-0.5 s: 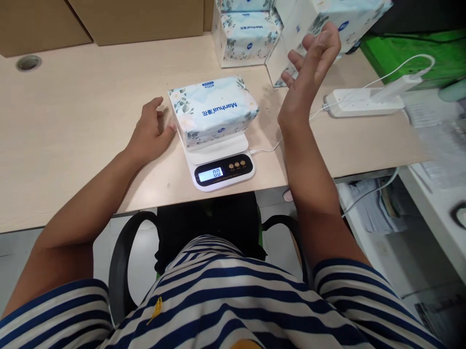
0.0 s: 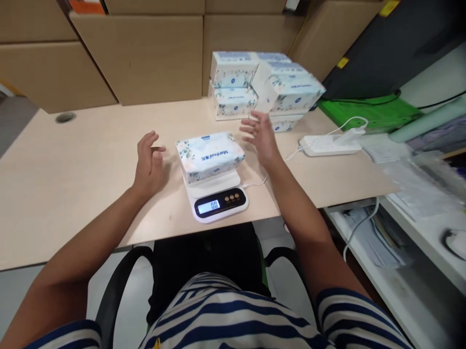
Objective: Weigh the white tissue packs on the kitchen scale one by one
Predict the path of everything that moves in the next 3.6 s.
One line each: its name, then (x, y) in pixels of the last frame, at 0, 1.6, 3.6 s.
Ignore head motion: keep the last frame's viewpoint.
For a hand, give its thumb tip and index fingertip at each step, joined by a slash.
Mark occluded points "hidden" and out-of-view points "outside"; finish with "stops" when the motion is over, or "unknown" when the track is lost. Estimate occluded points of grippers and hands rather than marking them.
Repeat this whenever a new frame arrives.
white floral tissue pack: (210, 156) (223, 65) (243, 74)
left hand: (161, 157)/(160, 136) (224, 56)/(176, 37) (188, 130)/(192, 130)
right hand: (266, 115)/(248, 110) (243, 119)/(278, 82) (226, 136)/(231, 156)

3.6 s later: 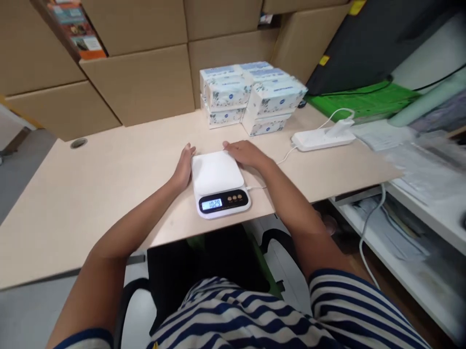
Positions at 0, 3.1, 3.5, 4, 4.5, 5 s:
right hand: (220, 145)/(227, 162) (292, 119)/(291, 98) unknown

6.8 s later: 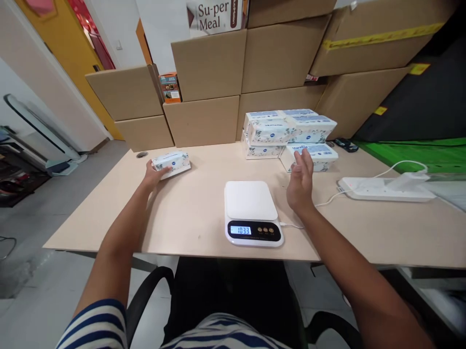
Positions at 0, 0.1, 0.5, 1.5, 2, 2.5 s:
white floral tissue pack: (172, 164) (170, 161) (162, 152) (158, 147) stops
right hand: (294, 168)/(289, 151) (292, 169)/(288, 152) (297, 172)/(296, 154) (282, 167)/(282, 155) stops

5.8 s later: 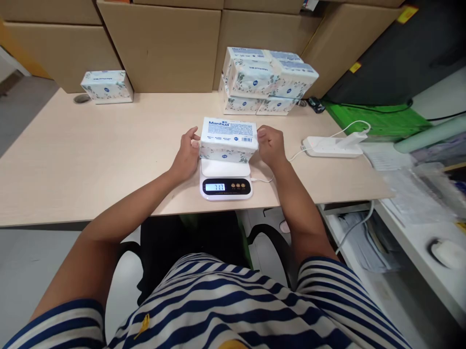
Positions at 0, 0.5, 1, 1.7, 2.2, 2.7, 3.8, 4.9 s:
white floral tissue pack: (228, 139) (225, 138) (226, 138) (226, 138) (226, 138) (224, 142) (105, 138) (86, 83)
right hand: (260, 131)/(262, 145) (262, 124)/(244, 108) (269, 127)/(254, 113) (283, 131)/(257, 110) (278, 128)/(259, 111) (250, 145)/(239, 119) (130, 152)/(113, 102) (110, 96)/(103, 72)

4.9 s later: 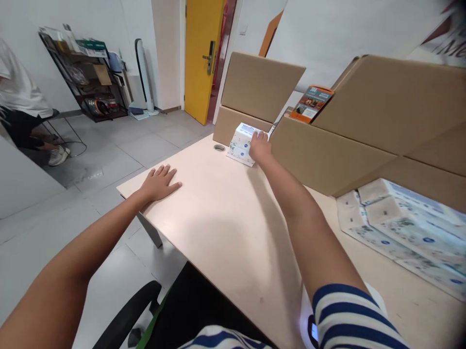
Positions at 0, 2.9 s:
white floral tissue pack: (422, 233) outside
white floral tissue pack: (246, 138) (265, 133)
left hand: (181, 183)/(174, 170) outside
right hand: (248, 148)/(255, 133) outside

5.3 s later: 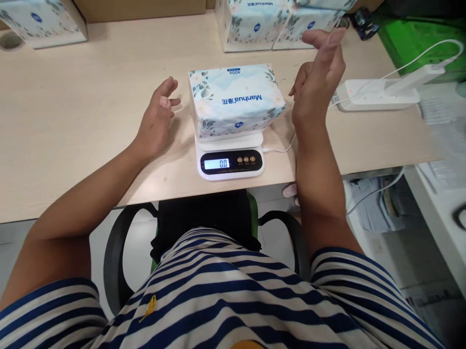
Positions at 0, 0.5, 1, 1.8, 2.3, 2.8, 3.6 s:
white floral tissue pack: (235, 99) (235, 99) (181, 97) (49, 51) (32, 47) (9, 39) outside
left hand: (162, 102)/(171, 79) (182, 140)/(179, 82) (172, 117)/(144, 77) (88, 81)/(33, 36) (98, 74)/(96, 55) (94, 58)/(74, 35) (86, 47)/(45, 5)

